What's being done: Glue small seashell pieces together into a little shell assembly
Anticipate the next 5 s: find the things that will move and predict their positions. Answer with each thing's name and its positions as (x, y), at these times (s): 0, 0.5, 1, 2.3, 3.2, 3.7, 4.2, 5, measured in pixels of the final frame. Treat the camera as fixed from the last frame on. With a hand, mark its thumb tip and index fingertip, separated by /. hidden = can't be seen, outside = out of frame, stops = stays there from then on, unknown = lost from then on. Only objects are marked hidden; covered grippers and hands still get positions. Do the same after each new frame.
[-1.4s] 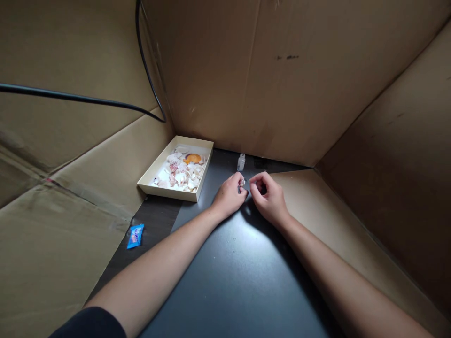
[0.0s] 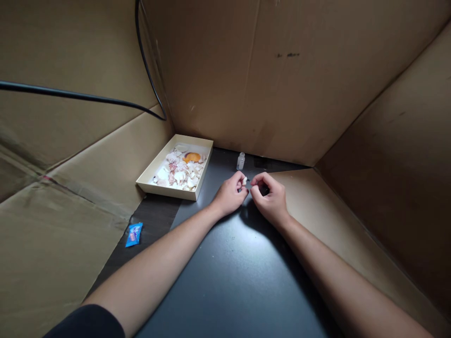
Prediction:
left hand: (246, 190)/(244, 187) (245, 186)/(243, 186) (240, 178)/(239, 178) (243, 179)/(238, 180) (249, 184)/(245, 185) (246, 182)/(243, 182) stops

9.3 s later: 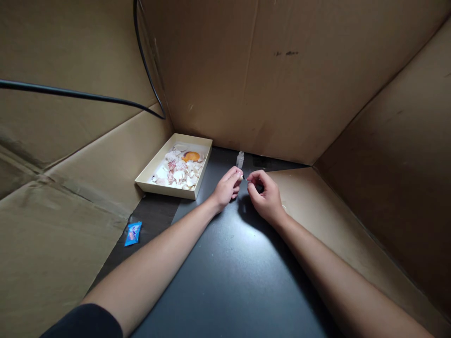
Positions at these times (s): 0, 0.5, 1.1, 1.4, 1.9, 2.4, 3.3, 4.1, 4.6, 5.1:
right hand: (251, 184)/(250, 182) (252, 184)/(251, 183) (248, 186)/(246, 184) (247, 186)/(244, 182) (249, 183)/(242, 176) (251, 181)/(244, 174) stops

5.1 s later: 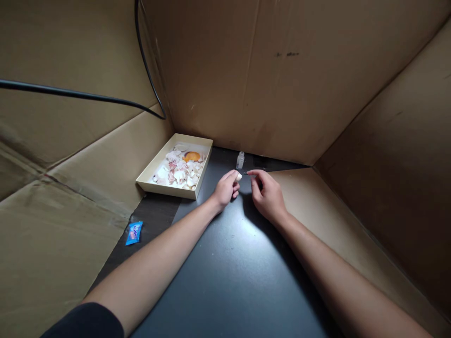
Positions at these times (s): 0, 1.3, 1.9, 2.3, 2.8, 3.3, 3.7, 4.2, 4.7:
small white seashell piece: (238, 177) (239, 176) (238, 176) (237, 178) (237, 178) (236, 179) (234, 179) (236, 185) (233, 184)
small clear glue bottle: (240, 161) (240, 161) (240, 161) (240, 161) (238, 161) (238, 163) (239, 164) (247, 166) (247, 170)
black glue cap with brush: (255, 177) (253, 179) (255, 177) (255, 154) (244, 153) (245, 158) (247, 159) (258, 162) (259, 165)
left hand: (238, 172)/(238, 178) (239, 178)/(238, 179) (237, 174)/(236, 177) (236, 172)/(236, 180) (236, 173)/(234, 181) (235, 175)/(234, 181) (233, 173)/(233, 180) (239, 183)/(240, 181) (239, 168)/(239, 182)
right hand: (253, 180)/(247, 175) (253, 181)/(245, 176) (254, 179)/(247, 175) (252, 157)/(251, 153) (242, 154)/(243, 151) (238, 156)/(244, 158) (241, 152)/(246, 159) (252, 152)/(259, 162) (252, 156)/(259, 165)

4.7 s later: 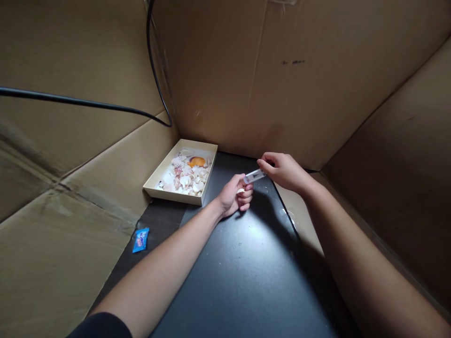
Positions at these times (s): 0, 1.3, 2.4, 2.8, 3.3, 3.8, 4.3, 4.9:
small clear glue bottle: (254, 177) (251, 173) (250, 172) stops
black glue cap with brush: (266, 171) (264, 166) (261, 165) (261, 160) (261, 162) (260, 161) stops
right hand: (259, 162)/(267, 171) (263, 166)/(261, 162) (258, 163)/(264, 163) (258, 163)/(264, 162) (255, 157)/(264, 162) (256, 158)/(258, 159) (258, 163)/(256, 159) (256, 160)/(251, 155)

